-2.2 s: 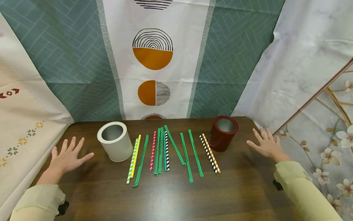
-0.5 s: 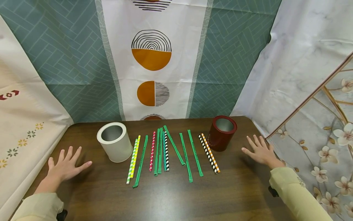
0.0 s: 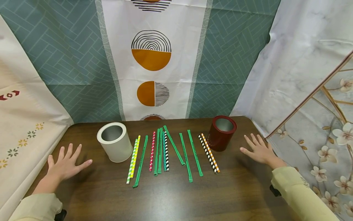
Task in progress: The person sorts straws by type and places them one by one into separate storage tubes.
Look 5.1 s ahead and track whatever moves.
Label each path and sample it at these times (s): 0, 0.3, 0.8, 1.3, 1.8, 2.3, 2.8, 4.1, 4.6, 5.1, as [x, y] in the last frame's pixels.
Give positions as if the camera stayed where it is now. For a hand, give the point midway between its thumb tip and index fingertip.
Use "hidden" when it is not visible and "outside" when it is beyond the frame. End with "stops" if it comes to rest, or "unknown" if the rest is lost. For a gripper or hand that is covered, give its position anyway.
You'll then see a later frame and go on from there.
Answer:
orange and white striped straw: [211, 152] [211, 152] [211, 152] [211, 152] [211, 152] [211, 152] [207, 153] [200, 154] [198, 150] [186, 137]
right hand: [242, 141] [241, 137] [234, 127] [218, 132] [204, 144] [204, 149] [203, 147] [195, 148] [194, 143] [183, 130]

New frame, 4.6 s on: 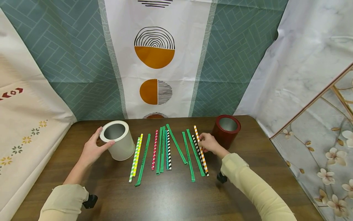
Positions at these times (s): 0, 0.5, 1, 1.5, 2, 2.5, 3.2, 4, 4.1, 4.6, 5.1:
orange and white striped straw: [201, 149] [189, 136] [172, 124] [154, 111] [137, 110] [125, 121] [117, 135] stops
right hand: [197, 142] [186, 129] [172, 117] [156, 106] [138, 106] [127, 116] [130, 128] [169, 131] [173, 132] [188, 133] [193, 136]

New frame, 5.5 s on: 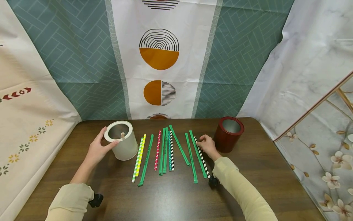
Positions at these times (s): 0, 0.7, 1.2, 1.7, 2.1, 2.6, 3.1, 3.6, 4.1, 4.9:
black and white striped straw: [202, 157] [203, 157] [201, 155] [188, 144] [175, 133] [153, 126] [138, 125] [140, 119] [138, 121] [128, 130]
right hand: [196, 142] [196, 145] [196, 140] [190, 129] [180, 119] [162, 113] [148, 115] [149, 112] [144, 115] [133, 125]

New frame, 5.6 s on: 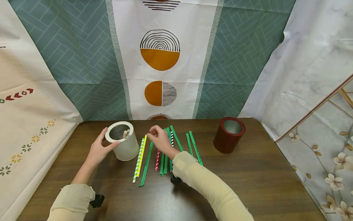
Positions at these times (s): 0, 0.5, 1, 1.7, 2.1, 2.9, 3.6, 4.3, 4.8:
black and white striped straw: [172, 142] [172, 142] [172, 142] [171, 152] [172, 152] [175, 154] [176, 148] [172, 132] [157, 126]
right hand: [146, 133] [162, 133] [168, 135] [168, 140] [168, 142] [169, 144] [176, 137] [174, 122] [162, 117]

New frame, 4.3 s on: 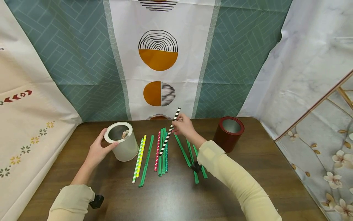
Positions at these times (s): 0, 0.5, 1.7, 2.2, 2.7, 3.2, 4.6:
black and white striped straw: [170, 131] [155, 125] [139, 126] [134, 126] [129, 130] [126, 133] [126, 133]
right hand: [173, 122] [160, 117] [143, 121] [135, 120] [131, 126] [134, 129] [161, 135]

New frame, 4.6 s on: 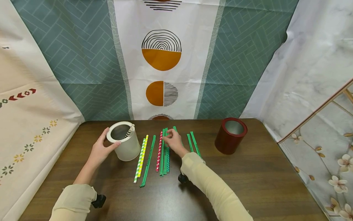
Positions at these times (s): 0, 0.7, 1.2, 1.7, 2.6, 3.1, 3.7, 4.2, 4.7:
teal polka-dot straw: [168, 153] [168, 153] [169, 151] [173, 155] [177, 158] hidden [152, 133] [143, 125] [141, 125]
right hand: [163, 135] [165, 141] [165, 143] [168, 147] [169, 147] [165, 136] [155, 120] [149, 117] [146, 119]

